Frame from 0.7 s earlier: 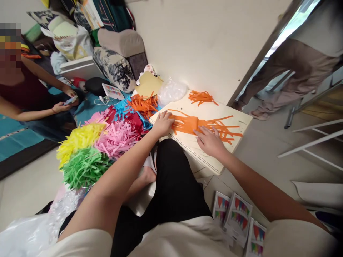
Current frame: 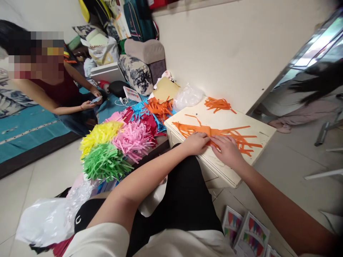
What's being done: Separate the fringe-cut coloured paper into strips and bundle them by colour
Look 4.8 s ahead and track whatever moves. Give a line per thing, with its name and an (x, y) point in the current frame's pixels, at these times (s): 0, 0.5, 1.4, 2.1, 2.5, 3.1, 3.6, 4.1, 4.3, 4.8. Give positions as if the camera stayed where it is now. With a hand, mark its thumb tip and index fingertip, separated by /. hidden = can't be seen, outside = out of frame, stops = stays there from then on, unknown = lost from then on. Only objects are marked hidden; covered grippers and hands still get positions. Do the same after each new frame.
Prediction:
left hand: (206, 145)/(207, 142) (208, 145)/(206, 140) (195, 135)/(200, 132) (193, 135)/(199, 130) (193, 131)/(195, 130) (214, 157)/(207, 141) (215, 155)/(207, 140) (215, 155)/(206, 140) (213, 154)/(206, 140) (215, 157)/(210, 141)
right hand: (212, 144)/(208, 139) (214, 143)/(211, 145) (214, 139)/(218, 144) (213, 136)/(217, 143) (213, 136)/(217, 142) (213, 136)/(216, 141) (213, 135)/(216, 141) (217, 131)/(220, 133) (214, 141)/(209, 137) (220, 152)/(215, 141)

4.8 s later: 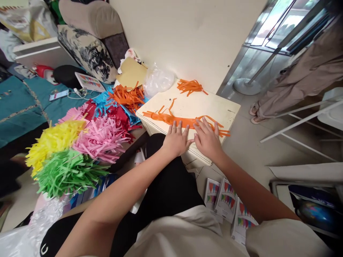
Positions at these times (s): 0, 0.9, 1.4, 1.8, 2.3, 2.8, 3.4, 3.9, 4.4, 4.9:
left hand: (192, 140)/(188, 125) (192, 139)/(189, 126) (184, 134)/(177, 123) (164, 129)/(168, 119) (162, 123)/(167, 118) (166, 122)/(166, 125) (178, 129)/(180, 130) stops
right hand: (197, 134)/(191, 124) (194, 135)/(188, 126) (193, 135)/(189, 127) (193, 135)/(189, 127) (194, 134)/(189, 127) (195, 133)/(190, 131) (196, 133)/(192, 134) (190, 136)/(186, 132) (190, 132)/(185, 132) (192, 131)/(187, 133)

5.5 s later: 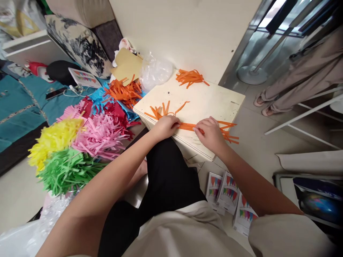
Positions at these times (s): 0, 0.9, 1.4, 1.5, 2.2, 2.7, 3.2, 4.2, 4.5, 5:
left hand: (176, 125)/(180, 128) (174, 123)/(177, 125) (174, 123)/(178, 124) (175, 123)/(178, 124) (193, 141)/(188, 126) (192, 143)/(188, 126) (190, 138)/(183, 122) (182, 122)/(181, 125) (181, 120)/(181, 123) (182, 122)/(182, 125)
right hand: (195, 128)/(194, 133) (194, 124)/(197, 128) (195, 124)/(196, 128) (195, 124)/(196, 128) (196, 124)/(194, 123) (189, 136)/(186, 124) (188, 132)/(186, 120) (191, 124)/(185, 124) (189, 123)/(186, 124) (190, 123)/(187, 127)

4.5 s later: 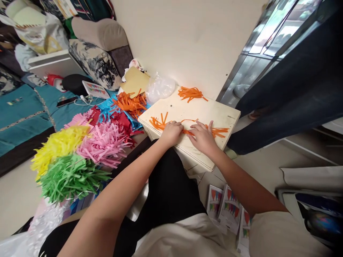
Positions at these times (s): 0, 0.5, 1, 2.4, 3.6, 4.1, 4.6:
left hand: (181, 131)/(182, 133) (183, 133)/(183, 136) (179, 132)/(179, 134) (179, 129)/(176, 132) (178, 129)/(176, 131) (179, 130)/(177, 126) (179, 131)/(182, 134)
right hand: (189, 134)/(186, 135) (190, 134)/(187, 138) (192, 134)/(192, 138) (195, 133)/(195, 137) (195, 132)/(195, 136) (194, 132)/(194, 132) (196, 133)/(190, 136)

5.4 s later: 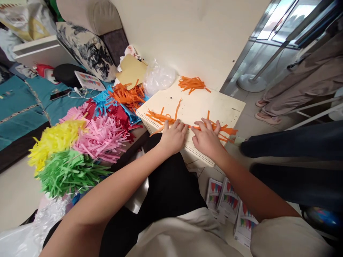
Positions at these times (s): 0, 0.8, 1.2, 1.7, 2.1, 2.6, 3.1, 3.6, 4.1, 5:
left hand: (185, 134)/(189, 128) (186, 134)/(185, 125) (178, 126)/(181, 128) (180, 123)/(181, 126) (178, 123)/(181, 125) (180, 123)/(181, 125) (180, 123)/(180, 127) (181, 124)/(180, 127) (178, 125)/(180, 127) (178, 126)/(179, 130)
right hand: (196, 136)/(189, 130) (196, 132)/(191, 129) (194, 128)/(191, 129) (193, 126)/(190, 127) (194, 124)/(190, 126) (193, 125)/(190, 126) (193, 127)/(189, 130) (189, 125)/(188, 129) (192, 126)/(189, 129) (197, 127)/(192, 130)

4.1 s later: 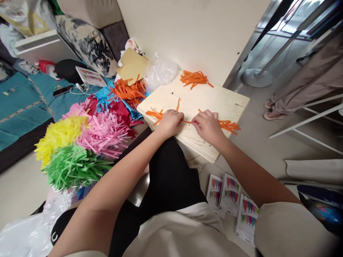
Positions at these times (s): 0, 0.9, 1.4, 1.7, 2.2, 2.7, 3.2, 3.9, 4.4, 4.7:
right hand: (193, 122)/(191, 125) (198, 123)/(194, 127) (197, 126)/(195, 131) (192, 124)/(191, 128) (194, 121)/(193, 126) (197, 122)/(198, 126) (197, 122)/(200, 128) (198, 121)/(201, 128) (198, 121)/(199, 124) (199, 123)/(191, 124)

